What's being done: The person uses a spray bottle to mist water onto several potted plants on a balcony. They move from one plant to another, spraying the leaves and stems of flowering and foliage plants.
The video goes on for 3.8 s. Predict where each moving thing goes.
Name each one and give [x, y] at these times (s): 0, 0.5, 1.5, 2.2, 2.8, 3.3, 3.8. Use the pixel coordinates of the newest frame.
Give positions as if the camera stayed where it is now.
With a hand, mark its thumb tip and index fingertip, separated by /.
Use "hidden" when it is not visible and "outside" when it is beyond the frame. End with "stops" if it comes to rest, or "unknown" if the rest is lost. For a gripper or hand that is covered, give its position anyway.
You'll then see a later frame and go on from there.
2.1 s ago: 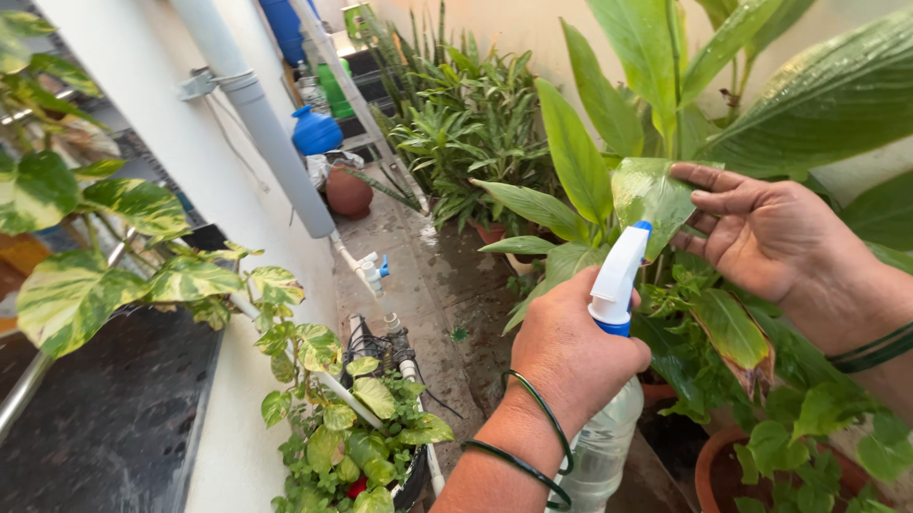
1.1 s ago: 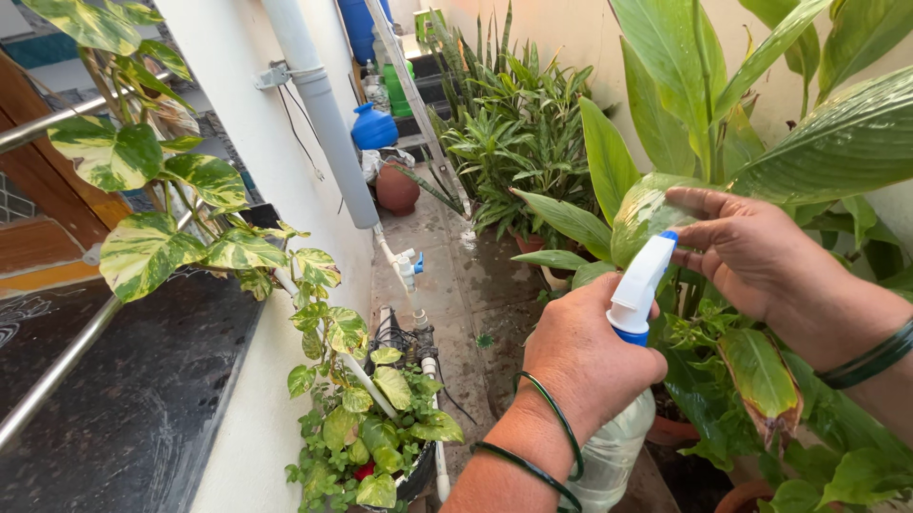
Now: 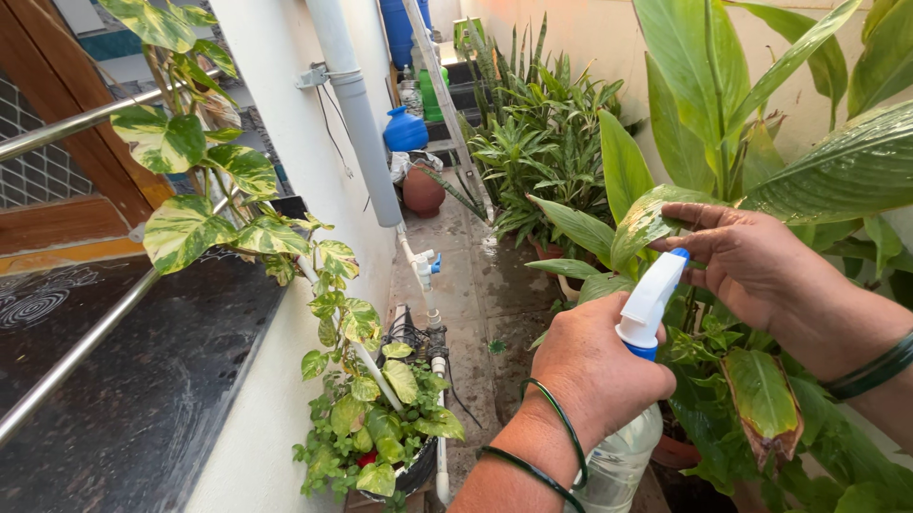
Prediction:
left hand: [658, 371]/[650, 336] [643, 373]/[637, 324] [648, 377]/[640, 333] [640, 381]/[630, 333] [638, 378]/[628, 336] [641, 385]/[633, 328] [643, 388]/[630, 337]
right hand: [675, 239]/[661, 212] [667, 241]/[654, 215] [668, 241]/[652, 212] [660, 248]/[645, 221] [664, 248]/[646, 221] [659, 250]/[641, 225] [658, 254]/[640, 226]

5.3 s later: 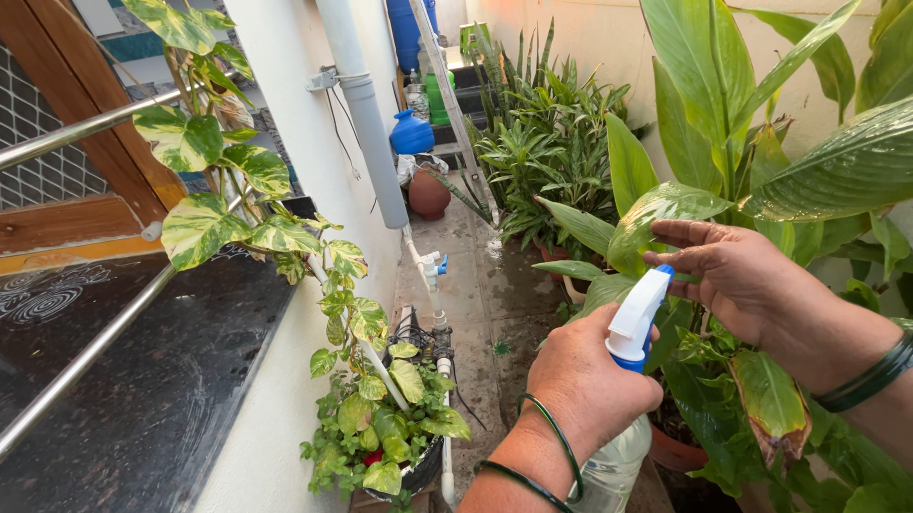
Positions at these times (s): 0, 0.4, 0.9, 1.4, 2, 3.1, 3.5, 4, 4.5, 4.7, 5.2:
clear spray bottle with white and blue trigger: [619, 423] [621, 424] [607, 420] [611, 412] [617, 411] [641, 392] [643, 359] [631, 335] [618, 342] [610, 351] [607, 368]
tall broad-leaved potted plant: [730, 195] [730, 195] [730, 195] [730, 195] [730, 195] [730, 195] [730, 195] [723, 199] [730, 211] [733, 221] [737, 221]
left hand: [651, 389]/[644, 339] [651, 389]/[641, 347] [637, 384]/[627, 336] [639, 372]/[625, 327] [645, 371]/[625, 329] [672, 349]/[664, 304] [682, 307]/[682, 254] [678, 273]/[675, 224] [664, 282]/[654, 237] [655, 292]/[638, 261] [652, 311]/[639, 267]
right hand: [666, 256]/[655, 230] [666, 255]/[653, 229] [669, 256]/[657, 232] [679, 253]/[664, 230] [686, 257]/[671, 231] [727, 217]/[716, 175] [758, 122]/[748, 128] [725, 154]/[735, 129] [671, 196]/[683, 177] [678, 193]/[701, 182] [698, 191]/[692, 186]

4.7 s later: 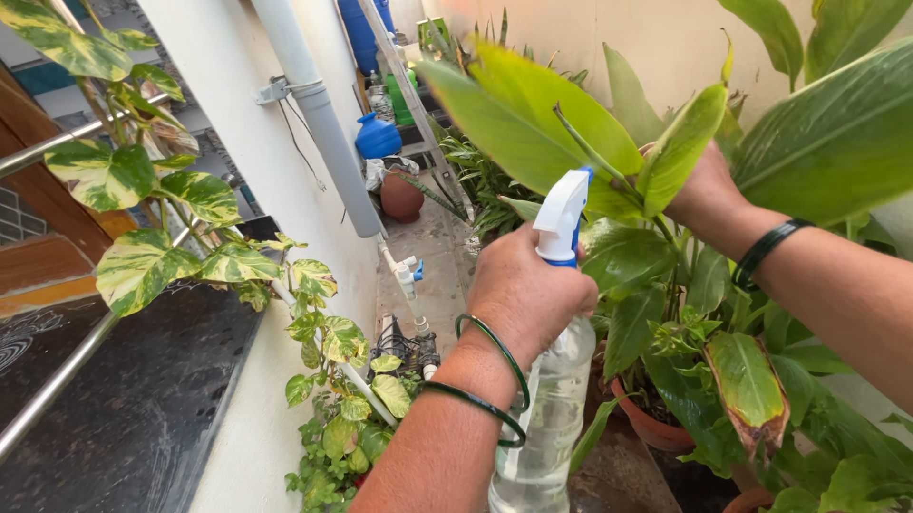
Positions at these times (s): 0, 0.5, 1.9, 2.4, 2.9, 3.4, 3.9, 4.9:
clear spray bottle with white and blue trigger: [549, 359] [549, 376] [491, 349] [451, 343] [478, 368] [507, 382] [545, 393] [548, 396]
tall broad-leaved potted plant: [652, 217] [661, 218] [656, 256] [652, 257] [645, 250] [654, 241] [664, 235] [655, 237]
left hand: [588, 294]/[570, 263] [588, 313]/[574, 268] [508, 270]/[485, 234] [464, 267]/[447, 242] [502, 293]/[488, 253] [534, 307]/[525, 278] [574, 326]/[571, 285] [574, 329]/[567, 287]
right hand: [617, 185]/[638, 172] [635, 182]/[630, 177] [623, 213]/[622, 202] [620, 211]/[619, 202] [616, 205]/[613, 199] [625, 198]/[621, 194] [630, 196]/[624, 191] [623, 199]/[625, 183]

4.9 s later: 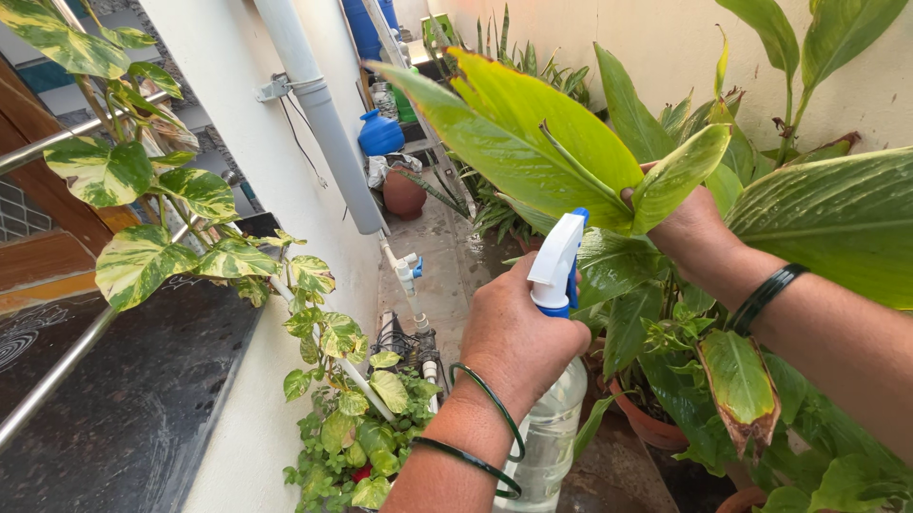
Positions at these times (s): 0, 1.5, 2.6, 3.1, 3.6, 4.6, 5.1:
clear spray bottle with white and blue trigger: [546, 393] [540, 392] [563, 393] [557, 381] [560, 388] [605, 398] [589, 396]
tall broad-leaved potted plant: [642, 235] [653, 228] [660, 224] [651, 209] [630, 210] [659, 211] [683, 201]
left hand: [572, 326]/[566, 283] [567, 329]/[558, 283] [599, 328]/[588, 291] [592, 324]/[585, 277] [594, 333]/[576, 296] [633, 339]/[621, 309] [626, 343]/[610, 305]
right hand: [624, 195]/[627, 178] [650, 174]/[636, 182] [622, 223]/[655, 157] [625, 194]/[639, 162] [606, 206]/[613, 179] [610, 231]/[667, 164] [635, 215]/[691, 159]

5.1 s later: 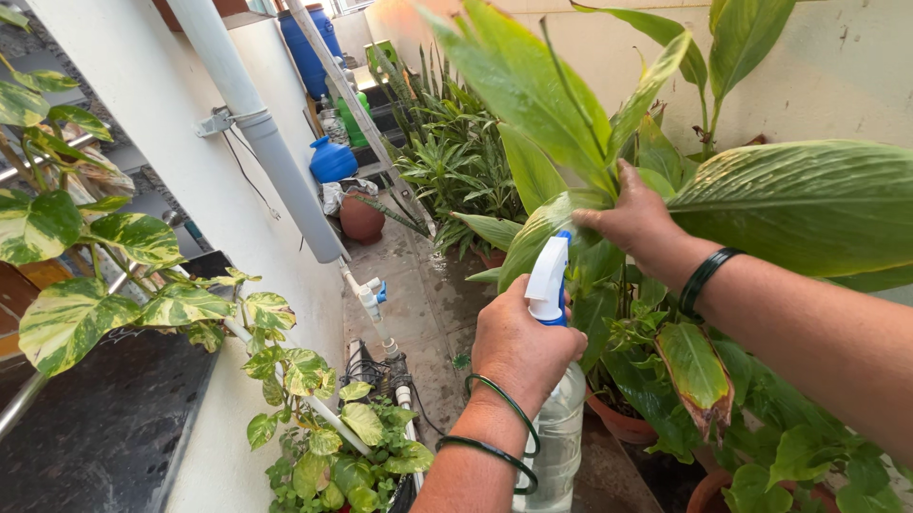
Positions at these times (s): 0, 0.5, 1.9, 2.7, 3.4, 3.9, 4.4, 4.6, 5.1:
clear spray bottle with white and blue trigger: [551, 396] [543, 393] [418, 418] [398, 417] [449, 339] [479, 300] [484, 277] stops
tall broad-leaved potted plant: [618, 200] [629, 182] [621, 158] stops
left hand: [577, 340]/[560, 306] [561, 335]/[547, 291] [436, 365]/[429, 316] [422, 370]/[421, 328] [477, 295]/[475, 263] [500, 258]/[496, 238] [504, 235]/[503, 216] [505, 238]/[504, 218] [502, 244]/[502, 224]
right hand: [576, 217]/[619, 160] [615, 186]/[638, 139] [453, 303]/[447, 244] [434, 263]/[436, 211] [564, 177]/[575, 138] [523, 170]/[517, 167] [564, 89]/[555, 108] [586, 92]/[576, 113] [594, 116]/[590, 127]

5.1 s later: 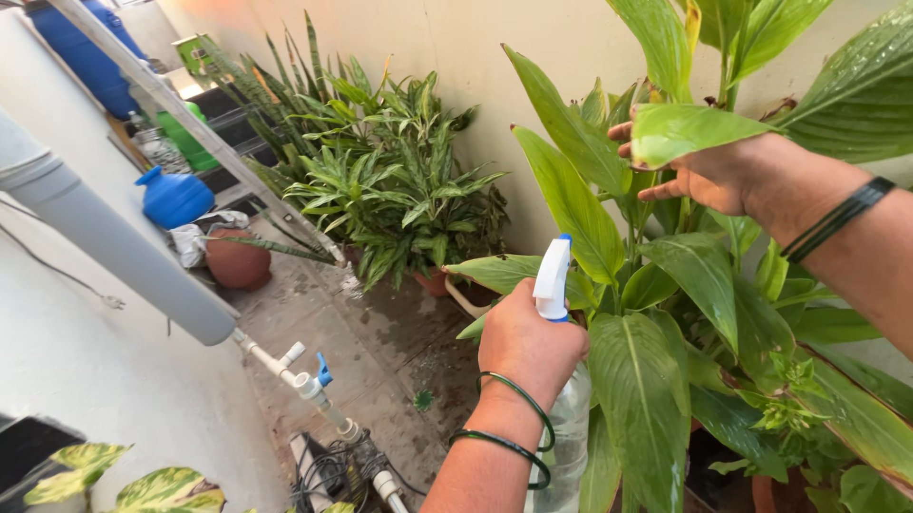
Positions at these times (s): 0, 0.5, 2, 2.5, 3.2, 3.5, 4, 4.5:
clear spray bottle with white and blue trigger: [565, 388] [555, 392] [577, 358] [637, 410] [671, 453] [670, 406] [663, 417] [692, 423]
left hand: [577, 333]/[555, 298] [571, 349]/[562, 321] [667, 259]/[545, 222] [522, 307]/[522, 323] [519, 291]/[512, 254] [513, 278]/[518, 242] [477, 288]/[483, 255] [462, 294]/[465, 263]
right hand: [635, 126]/[617, 138] [657, 127]/[638, 136] [532, 307]/[539, 258] [596, 339]/[584, 301] [606, 403]/[613, 381] [592, 348]/[591, 321] [588, 357]/[584, 330] [618, 365]/[615, 341]

